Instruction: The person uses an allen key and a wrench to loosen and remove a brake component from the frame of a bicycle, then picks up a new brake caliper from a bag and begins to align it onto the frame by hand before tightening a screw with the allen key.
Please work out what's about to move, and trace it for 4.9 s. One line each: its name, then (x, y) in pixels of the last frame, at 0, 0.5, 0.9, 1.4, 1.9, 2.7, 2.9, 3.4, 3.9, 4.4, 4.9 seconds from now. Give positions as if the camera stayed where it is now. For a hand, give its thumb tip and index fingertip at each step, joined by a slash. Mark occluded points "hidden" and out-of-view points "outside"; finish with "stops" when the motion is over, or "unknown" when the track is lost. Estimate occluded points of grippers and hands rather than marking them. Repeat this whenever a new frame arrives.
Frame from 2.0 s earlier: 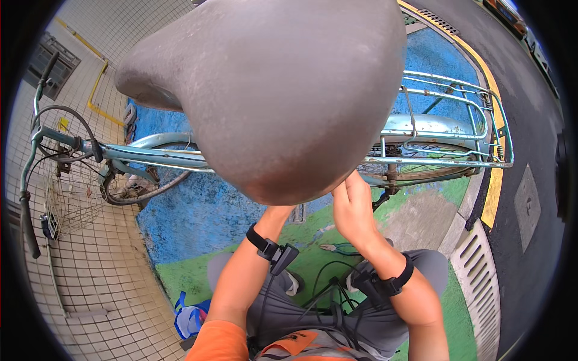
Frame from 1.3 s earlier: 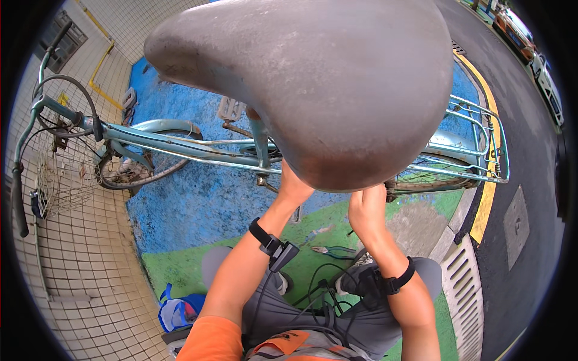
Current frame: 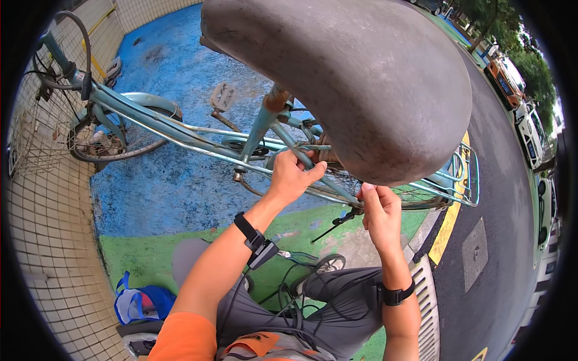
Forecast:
small silver offset ring wrench: (343, 189) (346, 182) (340, 182) (347, 142) (344, 142) (349, 155) (347, 165) (343, 165) (341, 159) (336, 162) (331, 166)
right hand: (367, 185)/(358, 197) (355, 170)/(339, 182) (345, 169)/(333, 186) (340, 151)/(343, 145) (337, 148)/(340, 143) (342, 161)/(344, 160) (351, 171)/(342, 182) (349, 163)/(344, 185) (347, 160)/(341, 180) (342, 170)/(336, 163) (337, 160)/(327, 181)

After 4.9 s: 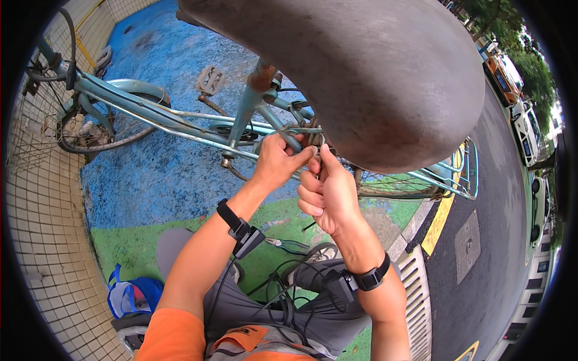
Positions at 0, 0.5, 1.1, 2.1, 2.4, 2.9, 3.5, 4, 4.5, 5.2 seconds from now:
small silver offset ring wrench: (321, 153) (314, 163) (305, 176) (318, 185) hidden hidden hidden hidden hidden hidden
left hand: (312, 148)/(300, 149) (307, 150)/(305, 149) (288, 150)/(291, 148) (296, 148)/(298, 143) (297, 148)/(299, 143) (294, 151)/(296, 148) (281, 159)/(263, 151) (283, 145)/(286, 151) (290, 149)/(291, 146) (292, 150)/(294, 142)
right hand: (328, 147)/(317, 169) (318, 140)/(311, 155) (313, 155)/(305, 166) (316, 162)/(312, 174) (314, 158)/(299, 170) (308, 160)/(299, 180) (311, 143)/(306, 138) (317, 146)/(306, 159) (336, 153)/(330, 187) (328, 147)/(325, 180)

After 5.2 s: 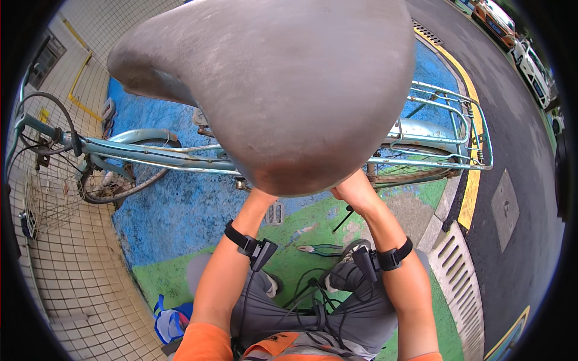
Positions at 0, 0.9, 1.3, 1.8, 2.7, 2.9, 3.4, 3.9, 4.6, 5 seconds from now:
small silver offset ring wrench: hidden hidden (312, 157) (318, 161) (324, 181) (328, 176) (333, 173) (340, 172) (339, 171) (343, 168)
left hand: (293, 159)/(295, 150) (311, 159)/(299, 164) (312, 156)/(304, 162) (312, 181)/(295, 149) (271, 182)/(269, 190) (278, 171)/(280, 165) (300, 159)/(297, 145) (310, 162)/(295, 143) (303, 154)/(300, 146) (312, 153)/(301, 139)
right hand: (322, 148)/(327, 182) (314, 162)/(319, 181) (318, 149)/(313, 177) (323, 152)/(324, 177) (325, 166)/(317, 186) (330, 167)/(326, 186) (333, 163)/(335, 186) (341, 164)/(342, 185) (339, 167)/(342, 187) (344, 164)/(347, 185)

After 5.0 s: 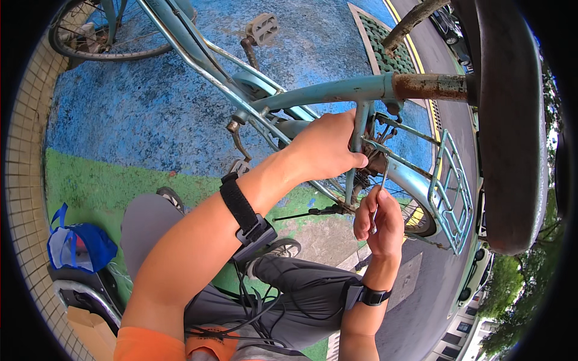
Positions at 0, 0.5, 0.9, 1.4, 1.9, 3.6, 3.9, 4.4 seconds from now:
small silver offset ring wrench: (380, 192) (379, 193) (379, 192) (378, 192) (375, 178) (371, 174) (377, 173) (376, 173)
left hand: (363, 161)/(359, 140) (362, 161)/(360, 137) (361, 160)/(359, 130) (357, 158)/(356, 130) (359, 162)/(355, 132) (358, 161)/(352, 154) (359, 163)/(353, 154) (359, 158)/(347, 152)
right hand: (384, 190)/(373, 208) (383, 190)/(372, 208) (380, 191)/(368, 210) (380, 191)/(368, 209) (368, 184)/(355, 204) (362, 175)/(368, 173) (363, 175)/(363, 179) (362, 175)/(365, 172)

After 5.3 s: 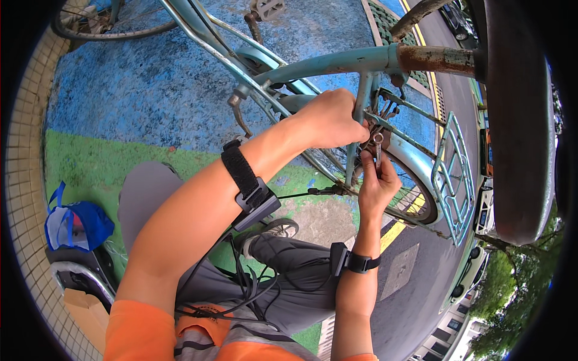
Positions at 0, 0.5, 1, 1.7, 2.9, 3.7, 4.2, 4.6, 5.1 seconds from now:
small silver offset ring wrench: (377, 151) (383, 158) (378, 157) (390, 152) (381, 145) (377, 158) (378, 167) (383, 161) (378, 157)
left hand: (360, 137)/(354, 133) (364, 149)/(354, 135) (367, 140)/(351, 134) (366, 140)/(350, 131) (365, 140)/(352, 129) (370, 142)/(360, 132) (363, 135)/(352, 133) (371, 132)/(355, 133) (370, 132)/(363, 131)
right hand: (367, 153)/(369, 149) (372, 159)/(373, 154) (386, 157)/(372, 178) (386, 164)/(376, 157) (377, 151)/(361, 159) (385, 142)/(375, 150) (390, 147)/(379, 154) (393, 153)/(383, 170) (389, 147)/(378, 168)

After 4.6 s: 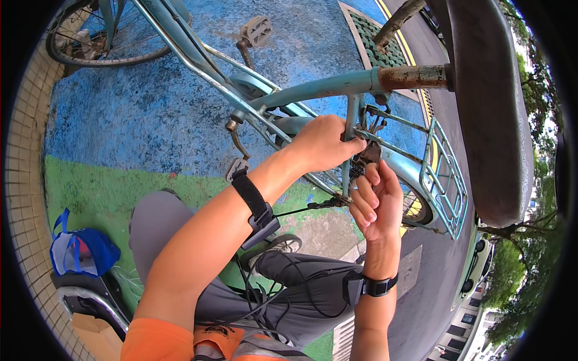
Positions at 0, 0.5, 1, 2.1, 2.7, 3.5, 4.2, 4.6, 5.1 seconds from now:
small silver offset ring wrench: (376, 171) (371, 169) (374, 157) (381, 156) (380, 152) (379, 151) (373, 163) (374, 167) hidden
left hand: (362, 146)/(348, 148) (362, 145)/(355, 145) (362, 144)/(358, 142) (369, 144)/(357, 142) (372, 146)/(357, 144) (368, 146)/(358, 142) (363, 143)/(351, 143) (359, 145)/(354, 146) (354, 145)/(348, 142)
right hand: (385, 163)/(377, 180) (381, 158)/(372, 179) (381, 151)/(377, 168) (388, 158)/(388, 176) (389, 154)/(391, 171) (386, 151)/(388, 169) (380, 162)/(374, 187) (377, 164)/(368, 187) (364, 186)/(355, 206)

